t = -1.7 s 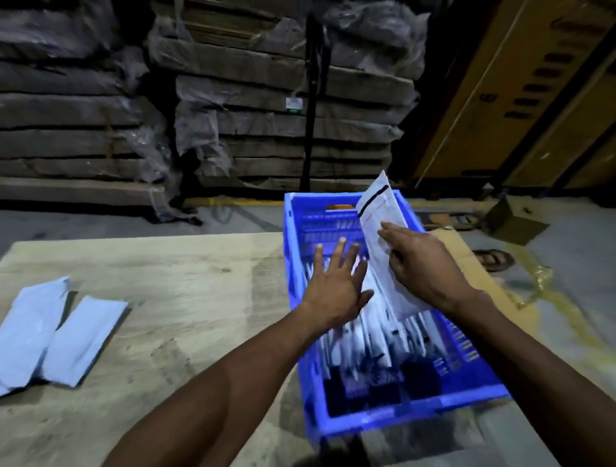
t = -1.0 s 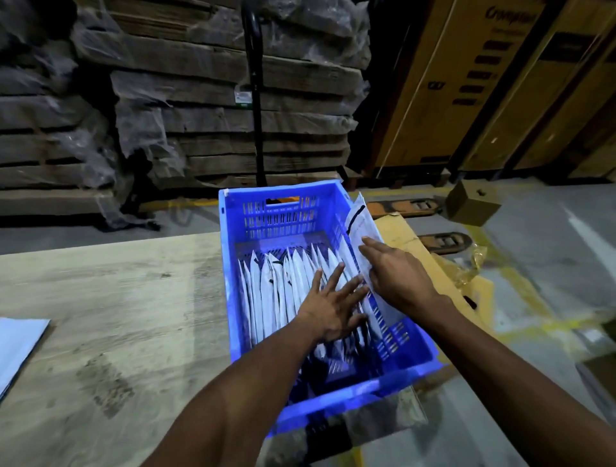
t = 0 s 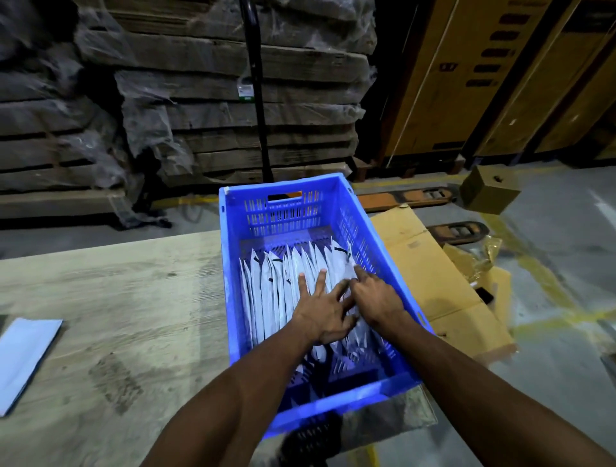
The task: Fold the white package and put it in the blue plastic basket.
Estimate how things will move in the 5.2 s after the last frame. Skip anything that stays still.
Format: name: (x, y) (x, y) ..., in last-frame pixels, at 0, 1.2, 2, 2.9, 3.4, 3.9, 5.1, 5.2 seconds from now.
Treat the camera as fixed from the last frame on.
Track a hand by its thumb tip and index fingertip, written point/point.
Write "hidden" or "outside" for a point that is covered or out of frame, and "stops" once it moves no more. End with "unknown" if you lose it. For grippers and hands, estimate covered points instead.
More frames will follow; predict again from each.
white plastic mailer package: (21, 361) (21, 361) (14, 353) (96, 375) (100, 376) (98, 377) (92, 380) (87, 379)
left hand: (358, 312)/(357, 286) (180, 264)/(160, 239) (39, 364)/(13, 354) (96, 383)/(98, 352) (101, 384)/(99, 352) (98, 385)/(97, 353) (70, 407)/(75, 363) (60, 395)/(64, 357)
right hand: (359, 297)/(352, 280) (182, 251)/(175, 232) (60, 350)/(73, 335) (98, 379)/(111, 352) (105, 380)/(114, 352) (103, 381)/(118, 352) (117, 384)/(122, 349) (114, 372)/(120, 337)

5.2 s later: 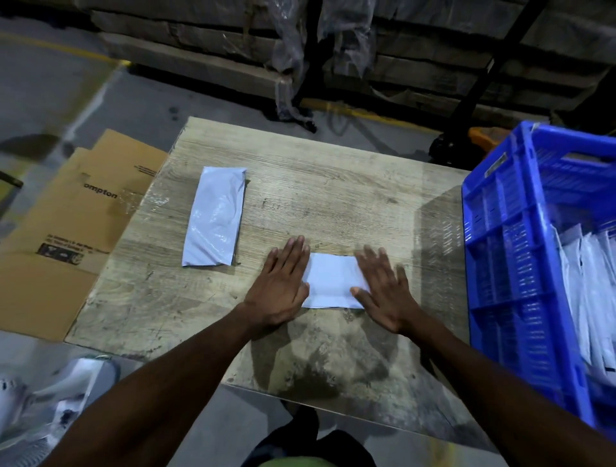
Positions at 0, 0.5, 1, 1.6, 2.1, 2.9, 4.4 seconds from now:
white plastic mailer package: (334, 281) (335, 280) (332, 281) (332, 285) (327, 288) (330, 284) outside
left hand: (306, 282)/(305, 247) (329, 262)/(322, 239) (327, 286)/(324, 254) (319, 298)/(323, 264) (314, 300)/(317, 267) (301, 308)/(318, 267) (539, 248)/(517, 211)
right hand: (358, 285)/(360, 252) (341, 260)/(342, 240) (340, 261)/(343, 241) (344, 298)/(344, 266) (342, 299)/(344, 265) (348, 303)/(342, 299) (613, 217)/(598, 194)

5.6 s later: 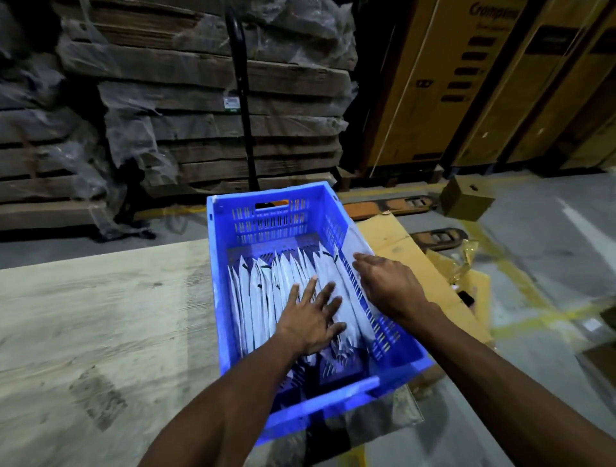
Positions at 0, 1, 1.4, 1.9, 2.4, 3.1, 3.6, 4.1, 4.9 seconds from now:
white plastic mailer package: (364, 274) (347, 281) (343, 283) hidden hidden hidden hidden hidden hidden
long white plastic mailer package: outside outside outside outside outside outside (35, 369) (68, 376) (74, 380)
left hand: (344, 321)/(338, 291) (346, 307)/(338, 289) (329, 303)/(327, 282) (242, 257)/(238, 222) (37, 327)/(17, 309) outside (47, 398)/(54, 361) (61, 371)/(68, 345) (75, 371)/(71, 343)
right hand: (365, 279)/(356, 263) (347, 305)/(350, 304) (342, 292)/(339, 288) (249, 244)/(248, 226) (33, 311)/(50, 292) outside/(11, 357) (46, 356)/(64, 338) (88, 363)/(104, 337) (88, 365)/(91, 339)

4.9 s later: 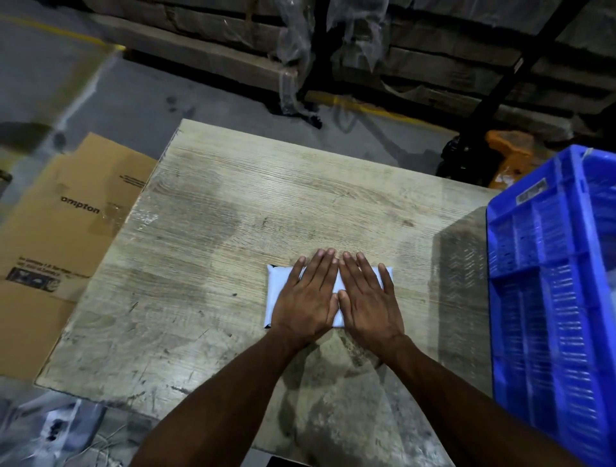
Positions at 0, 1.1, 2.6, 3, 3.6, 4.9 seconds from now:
left hand: (332, 290)/(330, 258) (335, 296)/(327, 261) (287, 294)/(287, 260) (288, 287)/(277, 254) (317, 303)/(313, 272) (315, 322)/(308, 278)
right hand: (345, 290)/(346, 261) (343, 294)/(341, 270) (341, 311)/(348, 274) (355, 305)/(360, 276) (332, 312)/(334, 276) (337, 320)/(339, 325)

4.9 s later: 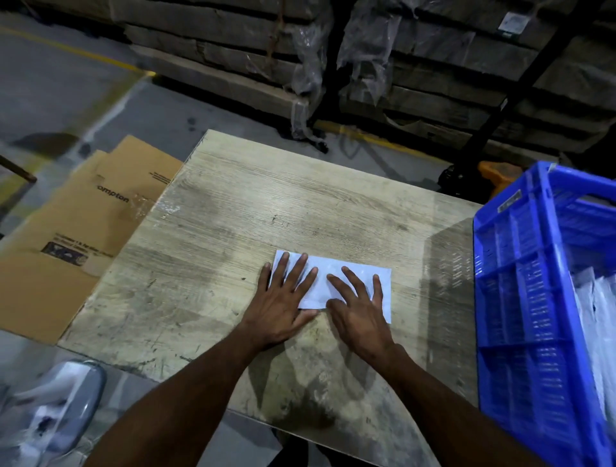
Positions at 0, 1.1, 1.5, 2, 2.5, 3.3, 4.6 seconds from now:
long white plastic mailer package: (331, 286) (343, 282) (338, 287) (334, 289) (338, 289) (341, 289) (354, 276)
left hand: (315, 307)/(310, 267) (311, 276)/(306, 242) (319, 282)/(320, 267) (319, 299)/(320, 269) (317, 300)/(318, 270) (318, 298)/(324, 266) (322, 277)/(318, 257)
right hand: (335, 305)/(336, 311) (357, 293)/(351, 281) (333, 304)/(327, 277) (341, 302)/(351, 268) (365, 299)/(377, 268) (353, 321)/(345, 288) (352, 281)/(351, 264)

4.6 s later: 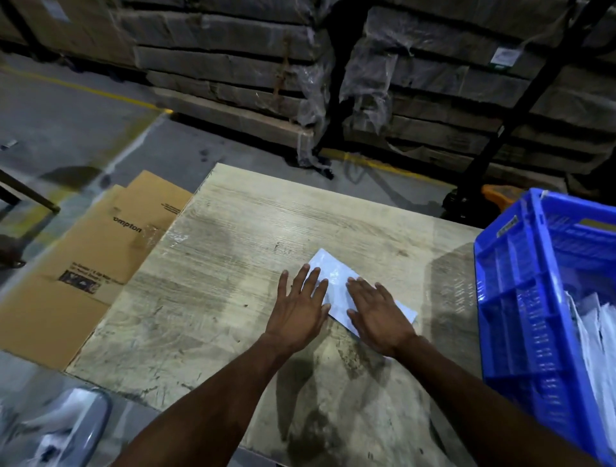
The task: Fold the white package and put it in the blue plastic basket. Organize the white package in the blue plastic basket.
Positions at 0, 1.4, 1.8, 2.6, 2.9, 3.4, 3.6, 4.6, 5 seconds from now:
long white plastic mailer package: (354, 302) (339, 314) (339, 316) (339, 310) (344, 312) (365, 283) (389, 297) outside outside
left hand: (322, 304)/(318, 284) (324, 324)/(322, 289) (324, 324)/(321, 289) (326, 336)/(323, 296) (314, 319)/(330, 288) (320, 321)/(307, 279) (330, 338)/(320, 303) outside outside
right hand: (352, 308)/(352, 290) (342, 330)/(349, 297) (347, 335)/(352, 301) (342, 333)/(346, 338) (337, 349)/(328, 347) (372, 308)/(362, 302) (394, 313)/(382, 295) outside outside

